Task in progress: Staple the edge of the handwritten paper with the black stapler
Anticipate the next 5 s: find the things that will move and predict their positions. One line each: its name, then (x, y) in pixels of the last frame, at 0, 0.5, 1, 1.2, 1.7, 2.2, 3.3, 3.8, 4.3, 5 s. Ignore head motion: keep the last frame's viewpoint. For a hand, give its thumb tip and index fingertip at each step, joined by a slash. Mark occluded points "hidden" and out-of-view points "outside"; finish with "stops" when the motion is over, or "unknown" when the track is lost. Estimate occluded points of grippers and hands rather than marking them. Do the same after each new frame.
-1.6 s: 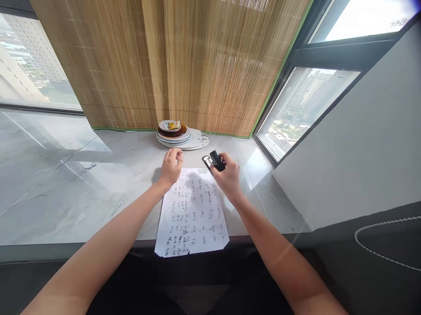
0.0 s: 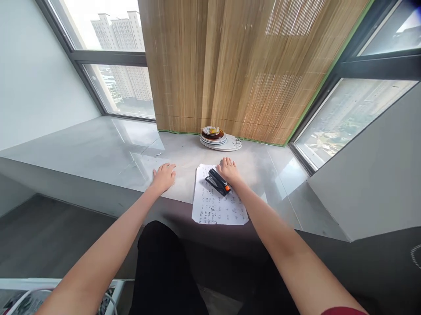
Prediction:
black stapler: (218, 182) (218, 182) (218, 182) (218, 182) (218, 182) (218, 182) (218, 182) (226, 177) (229, 179) (223, 177)
left hand: (176, 171)/(180, 167) (167, 171)/(173, 167) (167, 172)/(173, 167) (168, 172)/(174, 167) (176, 169)/(175, 163) (176, 169)/(175, 163) (210, 188)/(212, 178) (217, 190)/(212, 183) (203, 172)/(205, 166) (183, 169)/(196, 165)
right hand: (219, 165)/(224, 158) (197, 161)/(203, 152) (230, 169)/(234, 163) (230, 167)/(232, 167) (231, 167)/(233, 169) (232, 167)/(234, 167) (241, 171)/(237, 173) (235, 182)/(235, 178) (242, 176)/(247, 186) (219, 180)/(222, 177)

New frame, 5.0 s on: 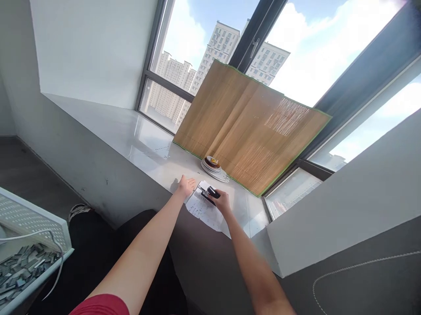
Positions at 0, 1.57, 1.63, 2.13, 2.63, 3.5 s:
left hand: (184, 174)/(194, 177) (197, 178)/(195, 179) (197, 176)/(196, 176) (203, 170)/(203, 173) (195, 174)/(193, 185) outside
right hand: (208, 193)/(210, 192) (231, 185)/(229, 194) (232, 186)/(231, 196) (225, 189)/(226, 198) stops

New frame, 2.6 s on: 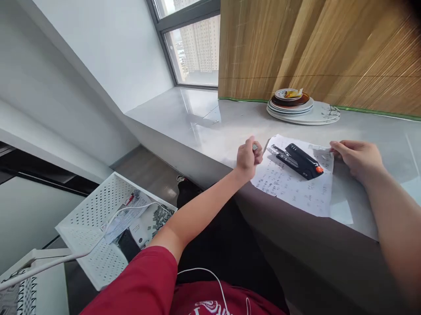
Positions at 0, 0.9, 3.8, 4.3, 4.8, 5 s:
left hand: (252, 134)/(252, 151) (147, 222)/(145, 223) (159, 217)/(157, 218) (159, 216)/(157, 216) (162, 212)/(160, 210) (160, 208)/(159, 207)
right hand: (327, 138)/(327, 151) (327, 143)/(328, 152) (323, 149)/(323, 150) unknown

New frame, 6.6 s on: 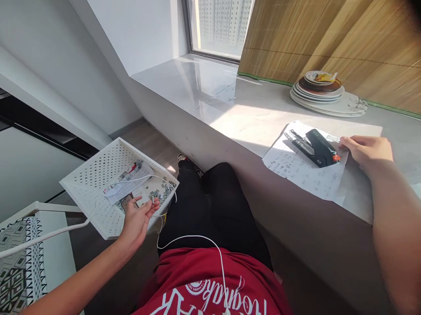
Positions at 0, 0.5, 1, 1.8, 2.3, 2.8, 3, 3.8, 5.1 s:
strip of staples: (153, 200) (212, 179) hidden hidden hidden hidden hidden hidden hidden
left hand: (155, 199)/(146, 191) (212, 175)/(212, 172) (257, 111)/(261, 110) (259, 116)/(261, 117) (262, 116)/(259, 116) (286, 67)/(298, 72) (315, 75)/(327, 78) (303, 127)/(301, 122) (291, 123)/(292, 114)
right hand: (342, 142)/(340, 147) (340, 140)/(340, 148) (339, 133)/(350, 146) (415, 118)/(392, 138) (395, 118)/(384, 136) (387, 120)/(379, 136) (387, 120)/(378, 138) (314, 151)/(315, 144) (317, 150)/(316, 146)

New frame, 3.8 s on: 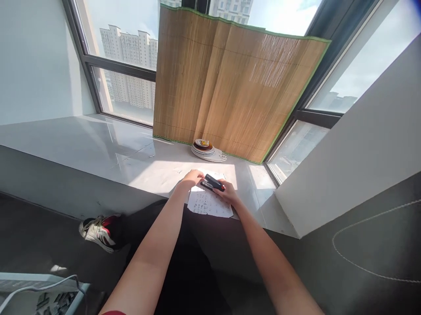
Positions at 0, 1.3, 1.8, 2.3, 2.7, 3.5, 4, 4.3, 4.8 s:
left hand: (203, 176)/(201, 174) (196, 175)/(194, 170) (198, 181)/(197, 177) (202, 183)/(203, 175) (203, 187)/(207, 175) (181, 174)/(184, 171) (171, 173)/(172, 173) (180, 175)/(180, 174) (191, 176)/(196, 174)

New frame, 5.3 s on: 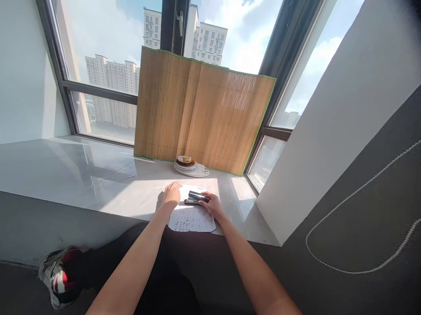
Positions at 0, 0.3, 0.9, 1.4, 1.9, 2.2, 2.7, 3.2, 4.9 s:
left hand: (178, 194)/(184, 188) (180, 196)/(184, 193) (171, 185)/(176, 177) (169, 184)/(174, 182) (173, 184)/(185, 186) (173, 188)/(183, 186) (173, 187)/(176, 182) (192, 192)/(195, 189) (174, 189)/(179, 188)
right hand: (198, 200)/(199, 195) (209, 191)/(206, 199) (207, 192)/(210, 203) (201, 194)/(202, 195) (202, 200)/(197, 201) (204, 200)/(198, 199) (202, 199)/(200, 195) (192, 204)/(192, 193) (220, 187)/(219, 187)

